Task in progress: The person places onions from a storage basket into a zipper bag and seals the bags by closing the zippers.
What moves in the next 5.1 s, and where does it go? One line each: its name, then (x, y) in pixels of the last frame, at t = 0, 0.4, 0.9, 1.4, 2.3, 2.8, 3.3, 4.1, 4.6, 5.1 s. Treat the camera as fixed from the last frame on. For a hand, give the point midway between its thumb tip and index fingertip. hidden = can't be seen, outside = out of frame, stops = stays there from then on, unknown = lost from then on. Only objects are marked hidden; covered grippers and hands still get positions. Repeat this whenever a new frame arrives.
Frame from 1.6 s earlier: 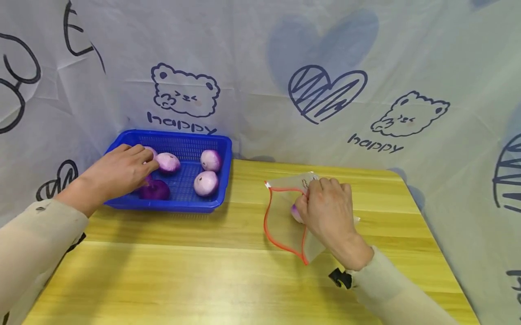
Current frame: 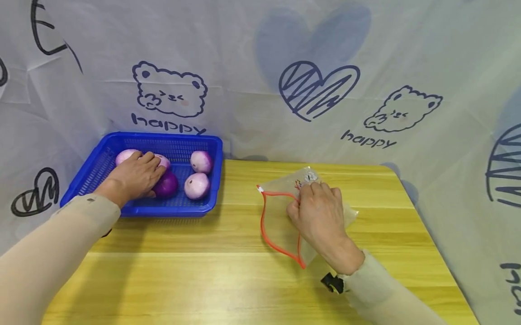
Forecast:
clear zipper bag with red seal: (293, 221) (294, 222) (295, 222) (295, 222) (292, 222) (288, 217) (289, 212) (286, 209) (288, 218) (285, 219)
dark purple onion: (165, 184) (171, 182) (173, 180) (173, 180) (158, 158) (156, 146) (180, 156) (246, 204) (273, 201) (274, 201)
left hand: (164, 180) (168, 182) (171, 179) (172, 179) (156, 156) (155, 149) (177, 157) (238, 200) (266, 192) (262, 188)
right hand: (299, 203) (300, 204) (301, 204) (301, 204) (300, 202) (303, 193) (310, 183) (307, 182) (296, 185) (293, 189)

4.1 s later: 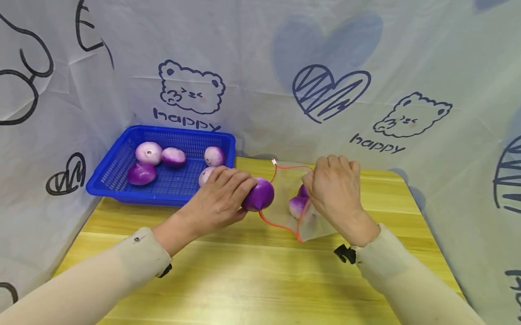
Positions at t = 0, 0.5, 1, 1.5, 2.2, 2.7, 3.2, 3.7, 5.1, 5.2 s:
clear zipper bag with red seal: (295, 202) (297, 211) (294, 212) (291, 211) (288, 210) (287, 210) (286, 210) (289, 208) (291, 212) (291, 212)
dark purple onion: (258, 194) (283, 194) (284, 195) (291, 197) stops
left hand: (250, 193) (276, 187) (273, 183) (266, 186) (253, 183) (221, 170) (196, 164) (187, 161) (213, 170) (213, 171)
right hand: (316, 177) (306, 180) (302, 184) (307, 182) (306, 185) (307, 188) (306, 186) (310, 187) stops

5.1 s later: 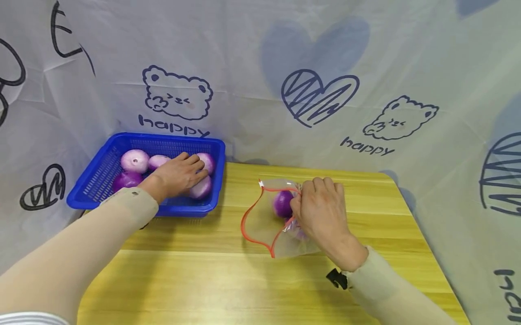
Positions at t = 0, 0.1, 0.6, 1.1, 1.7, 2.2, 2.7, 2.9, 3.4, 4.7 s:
clear zipper bag with red seal: (282, 219) (282, 219) (281, 220) (281, 221) (279, 222) (280, 223) (282, 224) (282, 223) (288, 218) (299, 214)
round pale pink onion: (200, 187) (200, 187) (196, 189) (187, 187) (171, 182) (167, 178) (174, 164) (176, 161) (178, 149) (267, 201)
left hand: (202, 176) (203, 177) (198, 183) (189, 184) (172, 179) (169, 173) (173, 157) (174, 154) (173, 145) (258, 198)
right hand: (301, 197) (301, 197) (299, 197) (298, 198) (295, 199) (296, 200) (297, 200) (298, 199) (307, 191) (308, 179)

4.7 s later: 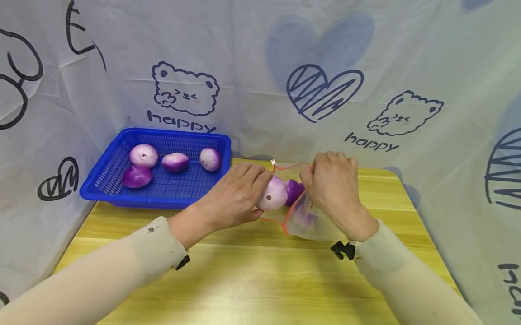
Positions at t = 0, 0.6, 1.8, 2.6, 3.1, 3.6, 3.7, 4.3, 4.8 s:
clear zipper bag with red seal: (303, 207) (304, 209) (289, 214) (289, 218) (290, 218) (310, 221) (308, 223) (287, 217) (287, 214)
dark purple onion: (294, 192) (295, 191) (290, 198) (290, 201) (290, 201) (305, 203) (304, 204) (288, 194) (289, 193)
round pale pink onion: (272, 193) (290, 217) (282, 222) (283, 225) (284, 225) (307, 226) (305, 230) (288, 223) (288, 218)
left hand: (264, 191) (285, 207) (241, 181) (183, 164) (162, 163) (160, 164) (160, 164) (155, 165) (156, 161)
right hand: (312, 173) (308, 172) (310, 186) (309, 192) (310, 194) (331, 193) (325, 195) (293, 190) (297, 187)

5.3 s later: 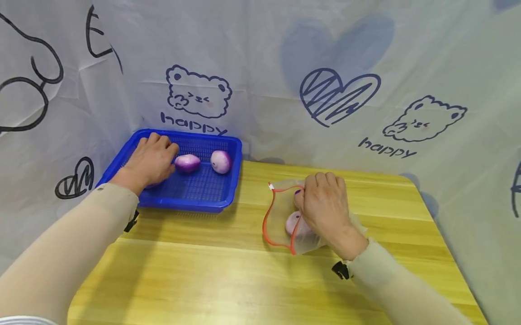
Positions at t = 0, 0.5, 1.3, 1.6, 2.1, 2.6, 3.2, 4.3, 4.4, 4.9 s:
clear zipper bag with red seal: (296, 219) (297, 219) (299, 219) (300, 219) (300, 221) (303, 218) (303, 215) (306, 215) (307, 216) (311, 226)
dark purple onion: (300, 196) (301, 195) (303, 197) (303, 197) (303, 197) (308, 198) (310, 200) (305, 199) (307, 201) (310, 204)
oval purple and white onion: (187, 163) (187, 163) (187, 163) (200, 164) (193, 158) (188, 146) (196, 146) (286, 198) (291, 200) (311, 216)
left hand: (177, 159) (184, 159) (194, 166) (196, 160) (188, 162) (181, 151) (188, 149) (273, 195) (278, 197) (300, 193)
right hand: (308, 192) (308, 192) (312, 192) (314, 192) (314, 194) (319, 191) (324, 186) (319, 179) stops

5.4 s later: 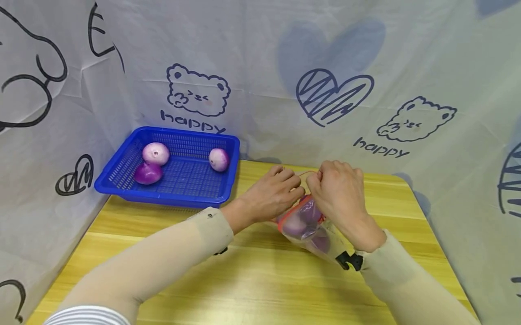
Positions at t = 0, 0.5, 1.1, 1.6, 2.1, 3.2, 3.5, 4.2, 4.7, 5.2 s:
clear zipper bag with red seal: (309, 223) (303, 216) (307, 213) (306, 213) (297, 216) (293, 219) stops
dark purple onion: (308, 202) (311, 204) (316, 201) (315, 199) (300, 209) (296, 208) stops
round pale pink onion: (294, 225) (292, 222) (296, 222) (294, 223) (286, 226) (282, 228) stops
oval purple and white onion: (309, 212) (310, 214) (311, 210) (309, 209) (307, 220) (302, 221) stops
left hand: (291, 190) (266, 184) (271, 187) (266, 185) (261, 187) (209, 171) (186, 161) (152, 155) (143, 163) (142, 163)
right hand: (315, 180) (324, 182) (329, 180) (329, 182) (316, 185) (312, 189) (310, 191) (314, 193) stops

